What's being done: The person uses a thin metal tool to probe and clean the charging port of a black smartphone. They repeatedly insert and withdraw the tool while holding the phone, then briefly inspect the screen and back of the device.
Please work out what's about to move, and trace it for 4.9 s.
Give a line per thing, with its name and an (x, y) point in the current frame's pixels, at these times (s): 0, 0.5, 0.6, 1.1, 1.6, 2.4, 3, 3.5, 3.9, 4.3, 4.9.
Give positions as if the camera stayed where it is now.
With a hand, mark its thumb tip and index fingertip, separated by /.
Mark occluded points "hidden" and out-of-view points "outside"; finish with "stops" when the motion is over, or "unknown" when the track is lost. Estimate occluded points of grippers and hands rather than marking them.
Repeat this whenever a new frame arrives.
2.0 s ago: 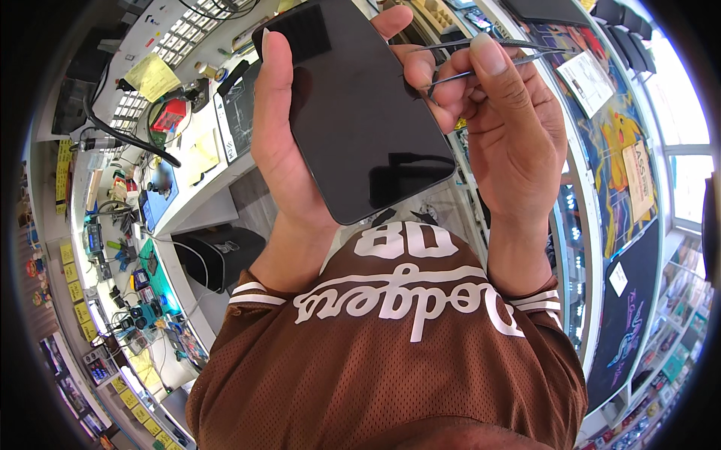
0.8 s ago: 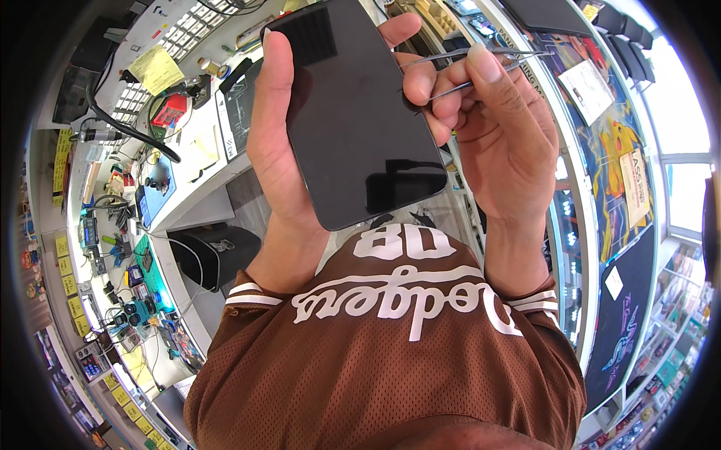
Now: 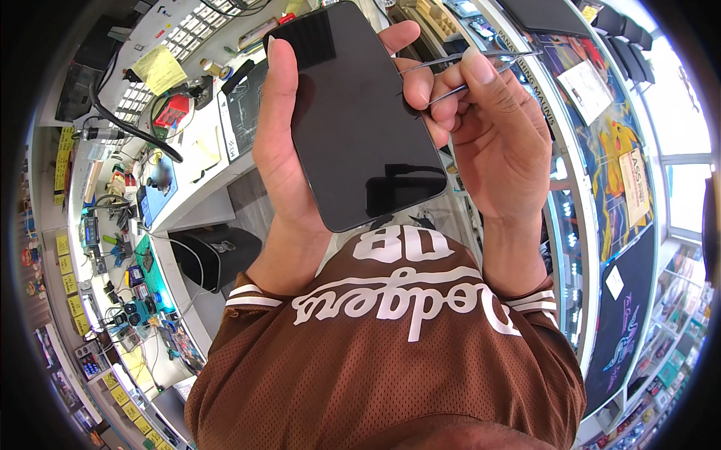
black smartphone: (357, 115) (358, 118) (358, 116) (357, 117) (361, 121) (351, 126) (337, 144) (315, 151) (286, 166) (268, 172) (264, 173)
metal tweezers: (473, 67) (472, 67) (473, 66) (481, 66) (483, 68) (534, 91) (452, 125) (409, 110) (385, 120) (385, 112) (367, 119)
left hand: (267, 49)/(423, 34) (262, 52)/(415, 33) (260, 52)/(414, 33) (254, 51)/(414, 30) (263, 49)/(428, 34) (259, 79)/(413, 45) (270, 106)/(365, 59) (254, 119)/(352, 77) (234, 144)/(308, 97) (223, 154)/(270, 106) (219, 153)/(275, 110)
right hand: (496, 58)/(442, 88) (498, 56)/(443, 86) (496, 55)/(444, 88) (507, 55)/(454, 87) (509, 57)/(453, 91) (500, 84)/(496, 48) (444, 94)/(420, 55) (415, 90)/(402, 59) (396, 83)/(371, 87) (384, 79)/(362, 97) (373, 79)/(335, 81)

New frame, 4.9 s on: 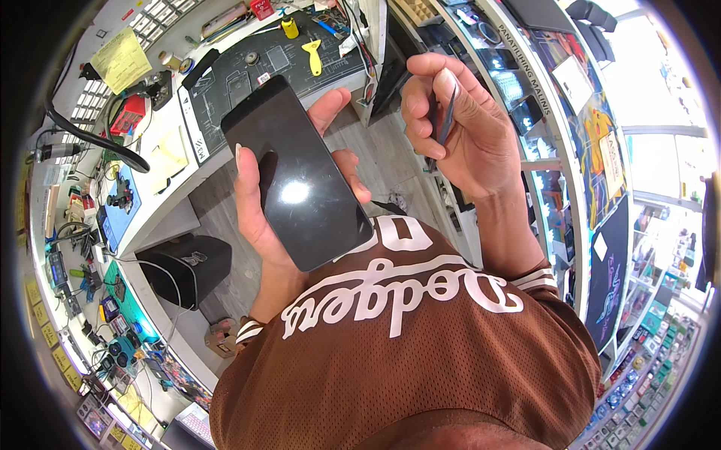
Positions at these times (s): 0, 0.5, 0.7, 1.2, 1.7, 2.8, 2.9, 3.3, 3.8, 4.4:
black smartphone: (297, 173) (301, 177) (296, 177) (272, 163) (268, 126) (278, 135) (280, 135) (275, 132) (272, 124) (276, 118)
metal tweezers: (444, 115) (449, 135) (432, 138) (418, 165) (415, 145) (427, 154) (435, 144) (426, 145) (447, 141) (428, 144)
left hand: (229, 151)/(309, 94) (234, 152)/(311, 95) (228, 154)/(313, 95) (198, 140)/(286, 77) (215, 109)/(289, 63) (232, 112)/(300, 75) (234, 112)/(301, 75) (221, 105)/(297, 69) (224, 98)/(299, 63) (230, 93)/(303, 56)
right hand: (453, 74)/(404, 67) (448, 80)/(401, 94) (440, 82)/(390, 102) (398, 150)/(369, 132) (397, 148)/(379, 137) (437, 107)/(407, 127) (448, 103)/(414, 126) (444, 101)/(376, 94) (468, 99)/(416, 86) (442, 104)/(400, 105)

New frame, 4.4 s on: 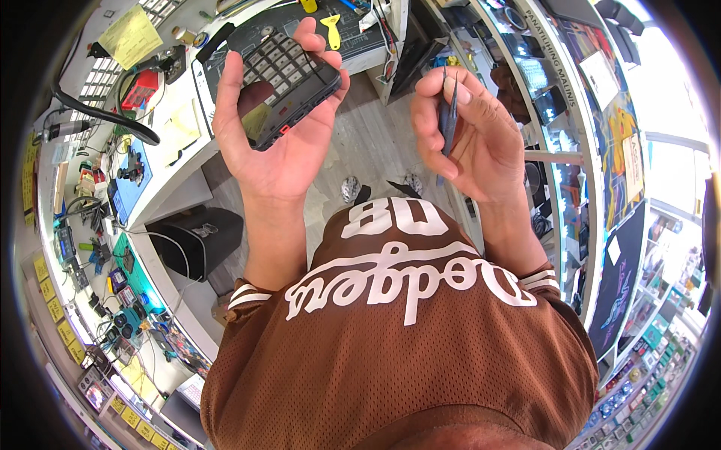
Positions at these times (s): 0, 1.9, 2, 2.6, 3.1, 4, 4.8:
black smartphone: (285, 88) (291, 99) (291, 99) (287, 77) (291, 49) (356, 20) (347, 18)
metal tweezers: (447, 121) (478, 142) (481, 143) (447, 97) (563, 108) (562, 65) (568, 63)
left hand: (236, 62)/(317, 25) (248, 73)/(319, 38) (247, 74)/(318, 38) (222, 45)/(308, 6) (223, 25)/outside outside outside
right hand: (464, 80)/(419, 78) (479, 90)/(441, 128) (486, 89)/(442, 127) (455, 107)/(427, 53) (564, 122)/(504, 45) (507, 52)/(507, 15) (495, 47)/(503, 14)

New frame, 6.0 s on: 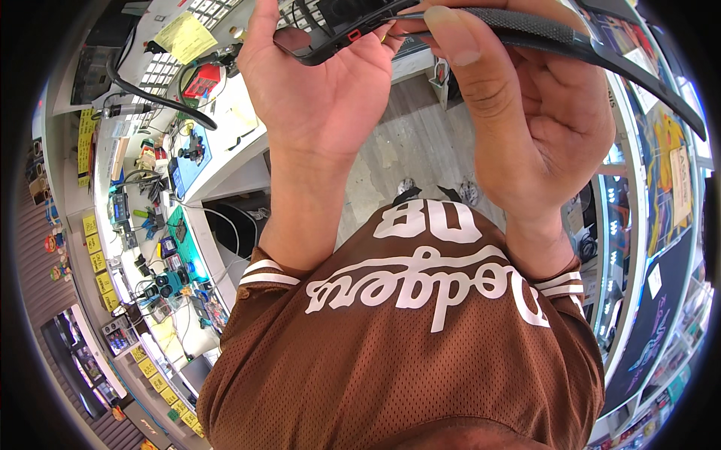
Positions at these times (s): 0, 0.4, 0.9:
metal tweezers: (546, 36) (537, 24) (541, 26)
right hand: (432, 26)/outside (462, 19)/outside (456, 29)/(458, 1)

